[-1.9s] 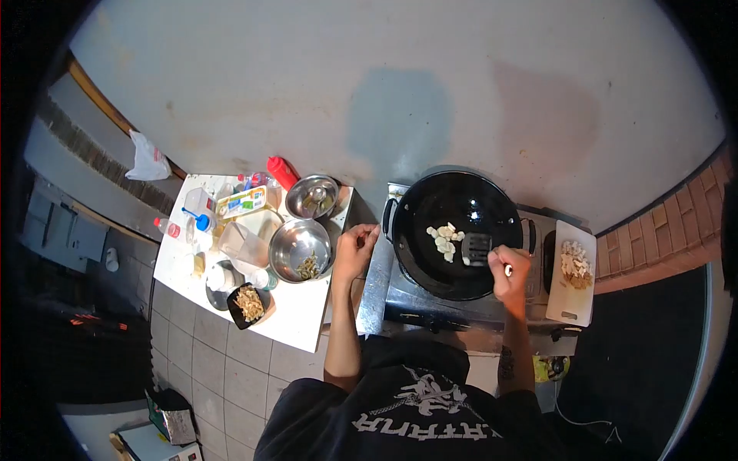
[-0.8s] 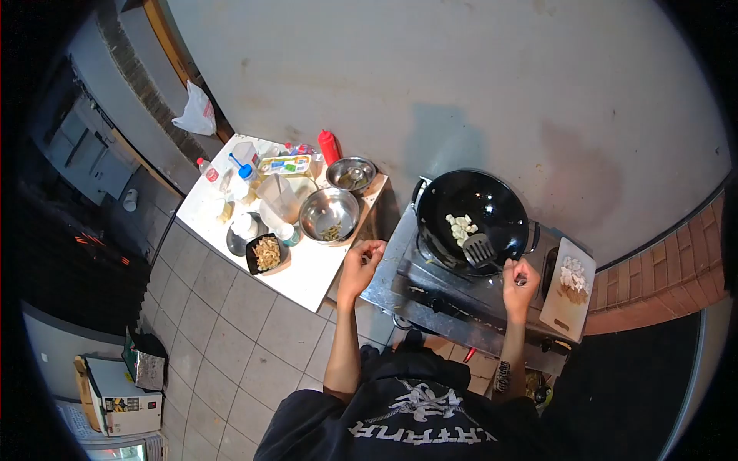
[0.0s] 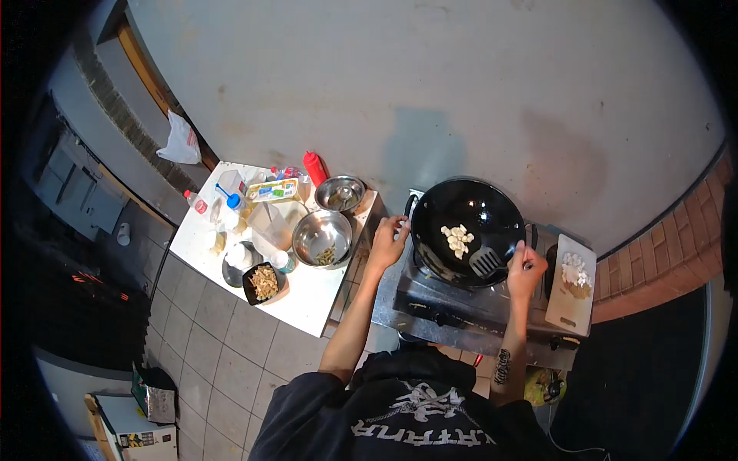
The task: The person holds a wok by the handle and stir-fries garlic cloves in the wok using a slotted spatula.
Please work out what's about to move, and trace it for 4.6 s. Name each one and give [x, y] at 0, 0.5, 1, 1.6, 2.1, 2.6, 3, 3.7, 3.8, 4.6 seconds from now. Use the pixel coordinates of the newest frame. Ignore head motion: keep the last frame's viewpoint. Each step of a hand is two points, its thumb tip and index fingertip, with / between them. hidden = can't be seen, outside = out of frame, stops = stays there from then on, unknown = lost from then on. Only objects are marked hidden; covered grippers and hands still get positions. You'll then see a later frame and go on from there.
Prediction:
black slotted spatula: [490, 264] [477, 246] [476, 243] [483, 237] [484, 244] [474, 239] [473, 241] [475, 247] stops
right hand: [518, 240]/[520, 264] [504, 208]/[500, 230] [506, 206]/[501, 229] [515, 208]/[512, 233] [503, 209]/[507, 230] [505, 208]/[504, 231] [508, 215]/[506, 237] [498, 231]/[509, 246] [504, 229]/[513, 245] [512, 226]/[515, 247]

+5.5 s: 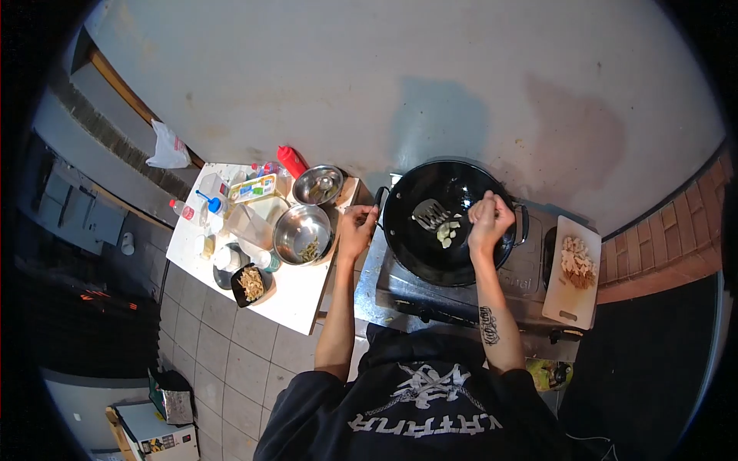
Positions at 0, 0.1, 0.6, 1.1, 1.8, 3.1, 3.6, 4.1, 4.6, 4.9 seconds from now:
black slotted spatula: [438, 214] [438, 216] [465, 232] [465, 233] [479, 234] [456, 232] [485, 225] [449, 208] [475, 219] [473, 229]
garlic cloves: [446, 230] [446, 232] [442, 230] [435, 226] [443, 228] [442, 224] [443, 226] [428, 224] [436, 224] [435, 227]
right hand: [489, 189]/[484, 212] [485, 190]/[483, 213] [503, 198]/[505, 223] [486, 196]/[495, 213] [504, 207]/[511, 229] [500, 215]/[500, 238] [498, 188]/[507, 207] [464, 211]/[478, 228] [483, 243]/[498, 252] [486, 252]/[502, 261]

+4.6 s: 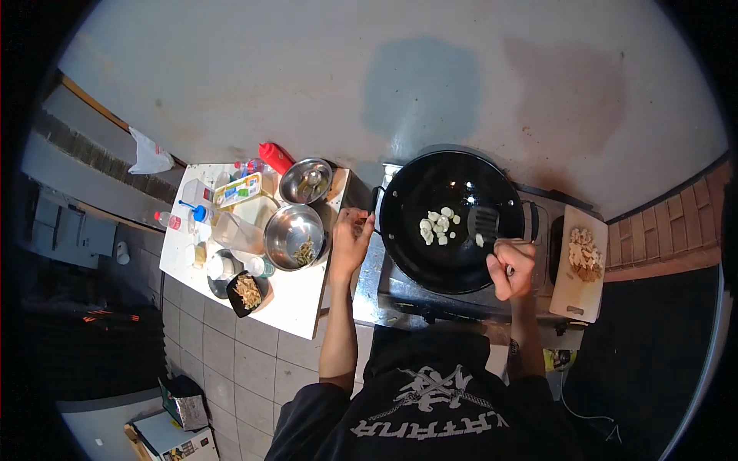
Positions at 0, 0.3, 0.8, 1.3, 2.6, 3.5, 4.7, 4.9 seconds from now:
black slotted spatula: [485, 228] [483, 239] [480, 237] [466, 245] [463, 223] [452, 234] [459, 231] [489, 231]
right hand: [494, 255]/[510, 266] [497, 264]/[514, 274] [531, 241]/[530, 265] [527, 230]/[523, 255] [493, 211]/[503, 236] [489, 235]/[499, 255] [507, 214]/[508, 240] [508, 212]/[516, 234]

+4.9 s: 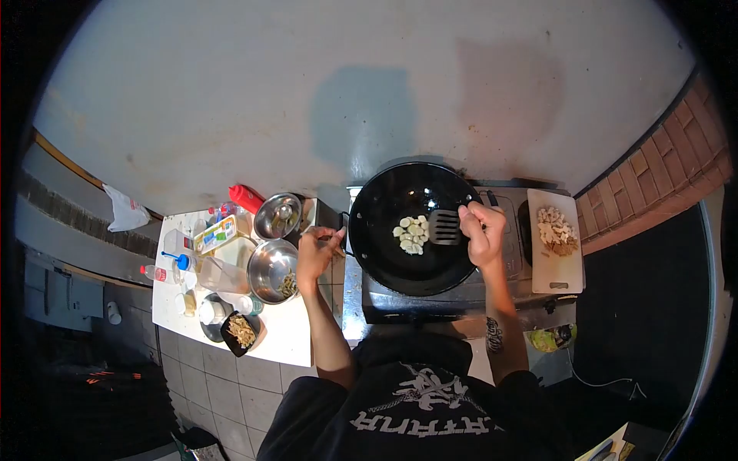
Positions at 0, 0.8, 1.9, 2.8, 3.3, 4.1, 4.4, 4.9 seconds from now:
black slotted spatula: [449, 228] [426, 229] [424, 238] [431, 233] [430, 240] [422, 231] [456, 229] [422, 232]
right hand: [462, 207]/[475, 225] [441, 235]/[454, 248] [467, 217]/[471, 240] [478, 204]/[481, 229] [477, 208]/[480, 233] [470, 210]/[472, 234] [475, 192]/[485, 215] [446, 211]/[457, 231]

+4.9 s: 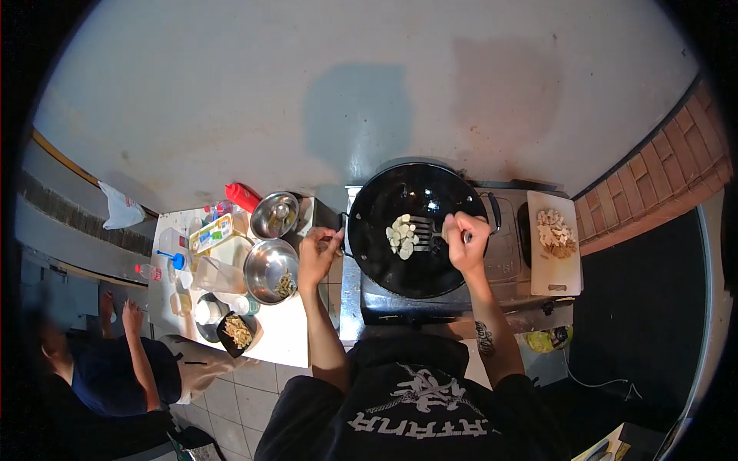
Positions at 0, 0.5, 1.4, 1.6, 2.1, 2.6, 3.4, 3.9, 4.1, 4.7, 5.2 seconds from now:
black slotted spatula: [424, 234] [434, 229] [422, 240] [422, 240] [426, 229] [425, 240] [426, 238] [419, 236] [427, 237] [446, 236] [432, 244]
right hand: [449, 214]/[460, 234] [452, 228]/[467, 247] [471, 217]/[474, 238] [466, 217]/[468, 236] [478, 209]/[483, 232] [467, 217]/[468, 236] [452, 200]/[460, 218] [432, 242]/[449, 256] [437, 255]/[455, 263] [463, 244]/[469, 251] [490, 224]/[493, 245]

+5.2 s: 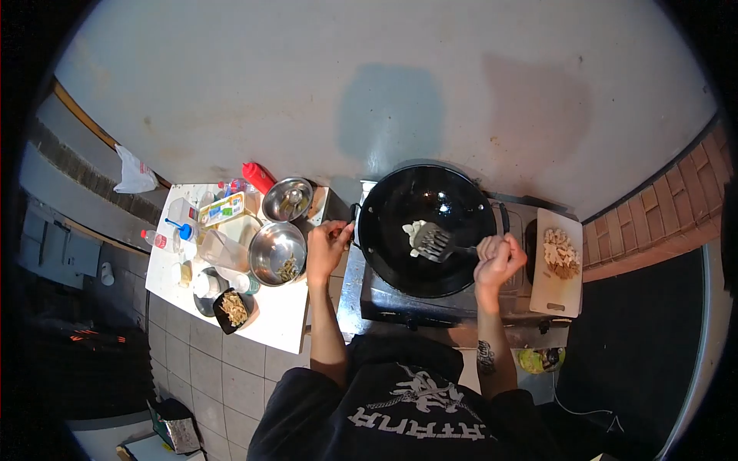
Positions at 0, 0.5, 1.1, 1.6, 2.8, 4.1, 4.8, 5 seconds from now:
black slotted spatula: [439, 244] [429, 240] [462, 235] [430, 229] [430, 237] [434, 237] [432, 238] [429, 230]
right hand: [499, 232]/[499, 253] [473, 230]/[472, 248] [477, 202]/[488, 218] [451, 222]/[465, 240] [477, 214]/[479, 235] [484, 220]/[487, 241] [476, 230]/[478, 251] [481, 215]/[483, 236]

